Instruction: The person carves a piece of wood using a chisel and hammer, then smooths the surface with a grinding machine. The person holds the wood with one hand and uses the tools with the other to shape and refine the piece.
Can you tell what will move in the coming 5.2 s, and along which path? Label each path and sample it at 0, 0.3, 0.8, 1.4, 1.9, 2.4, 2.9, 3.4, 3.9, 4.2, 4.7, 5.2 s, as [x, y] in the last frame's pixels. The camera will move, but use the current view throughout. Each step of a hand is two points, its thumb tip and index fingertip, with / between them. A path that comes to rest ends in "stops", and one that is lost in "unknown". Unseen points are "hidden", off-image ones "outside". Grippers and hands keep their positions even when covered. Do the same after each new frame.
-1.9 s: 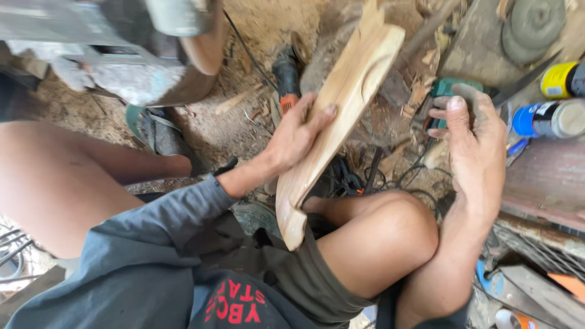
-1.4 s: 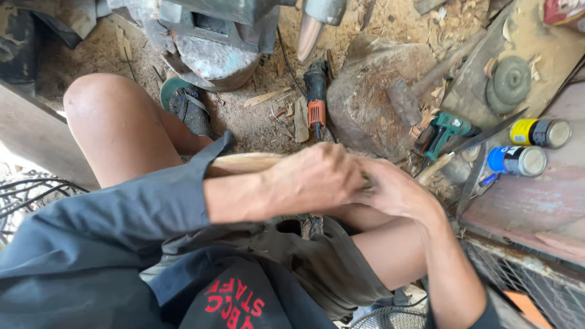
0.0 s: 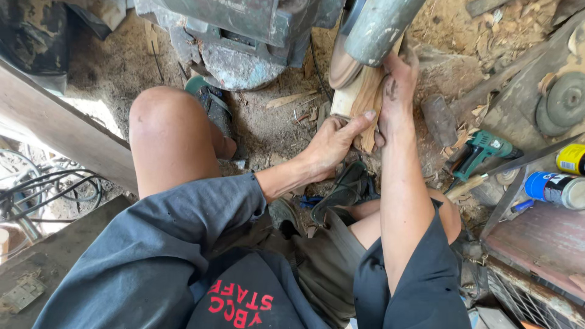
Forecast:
long carved wooden piece: [372, 73] [369, 73] [374, 70] [384, 65] [379, 69] [372, 66] [374, 70] [408, 87] [381, 78] [370, 73] [376, 71] [377, 69]
left hand: [372, 115]/[377, 142] [373, 101]/[382, 125] [381, 82]/[388, 113] [387, 72]/[391, 77] [387, 80]/[394, 101] [378, 97]/[387, 116] [374, 118]/[377, 143] [369, 169]/[364, 154] [372, 157]/[365, 174] [369, 125]/[375, 152] [380, 91]/[387, 115] [380, 84]/[388, 109]
right hand: [385, 49]/[394, 27] [389, 39]/[398, 19] [399, 24]/[399, 17] [414, 17]/[412, 13] [408, 23]/[412, 11] [388, 33]/[400, 19] [378, 51]/[387, 28] [422, 92]/[396, 73] [387, 82]/[392, 60] [378, 51]/[392, 24] [396, 24]/[398, 19] [392, 24]/[396, 15]

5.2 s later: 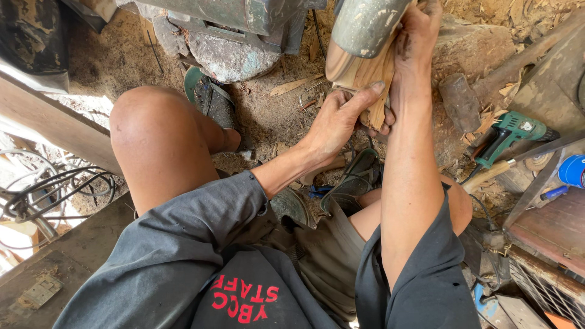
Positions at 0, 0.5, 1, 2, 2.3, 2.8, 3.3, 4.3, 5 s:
long carved wooden piece: [377, 62] [369, 58] [443, 83] [424, 77] [413, 79] [388, 70] [380, 71] [395, 76] [360, 86]
left hand: [376, 86]/[388, 111] [368, 117]/[380, 136] [377, 181]/[379, 137] [410, 162]/[409, 156] [420, 138]/[419, 148] [389, 97]/[398, 121] [379, 93]/[392, 116] [362, 171]/[366, 164] [341, 147]/[350, 136]
right hand: [396, 3]/outside [378, 28]/outside [474, 76]/[420, 57] [457, 107]/[437, 73] [453, 96]/[431, 65] [416, 26]/[419, 14] [405, 21]/[414, 1] [401, 76]/[418, 62] [361, 72]/[376, 39]

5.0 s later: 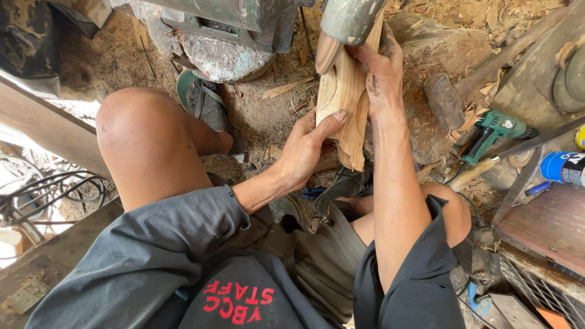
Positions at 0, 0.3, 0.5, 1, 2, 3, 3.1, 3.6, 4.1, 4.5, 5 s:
long carved wooden piece: [355, 59] [352, 60] [354, 59] [360, 57] [445, 65] [376, 56] [374, 57] [375, 57] [376, 58] [394, 55] [384, 59]
left hand: [339, 114]/[346, 108] [336, 112]/[344, 106] [339, 109]/[345, 104] [345, 98]/[353, 98] [355, 158]/[336, 126] [323, 93]/[325, 102] [323, 90]/[325, 100] [325, 82]/[328, 92] [324, 82]/[328, 91] [324, 127]/[319, 115] [330, 104]/[331, 108]
right hand: [355, 46]/[368, 19] [356, 42]/[375, 16] [359, 37]/[375, 11] [373, 27]/outside [499, 57]/[478, 20] [417, 7]/outside [414, 6]/[395, 0] [417, 5]/outside [417, 7]/outside [448, 35]/[430, 7] [422, 18]/[409, 4]

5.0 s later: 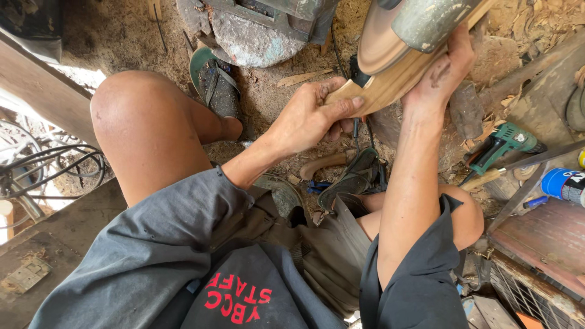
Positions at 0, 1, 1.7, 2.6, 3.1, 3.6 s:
long carved wooden piece: [420, 60] [411, 63] [420, 39] [403, 56] [405, 48] [441, 37]
left hand: [360, 103]/[358, 107] [360, 84]/[359, 98] [357, 107]/[351, 104] [359, 92]/[360, 101] [344, 113]/[346, 119] [353, 132]/[346, 125]
right hand: [466, 20]/[452, 4] [463, 14]/outside [468, 12]/outside [431, 6]/outside [409, 30]/[425, 5] [446, 48]/[414, 47]

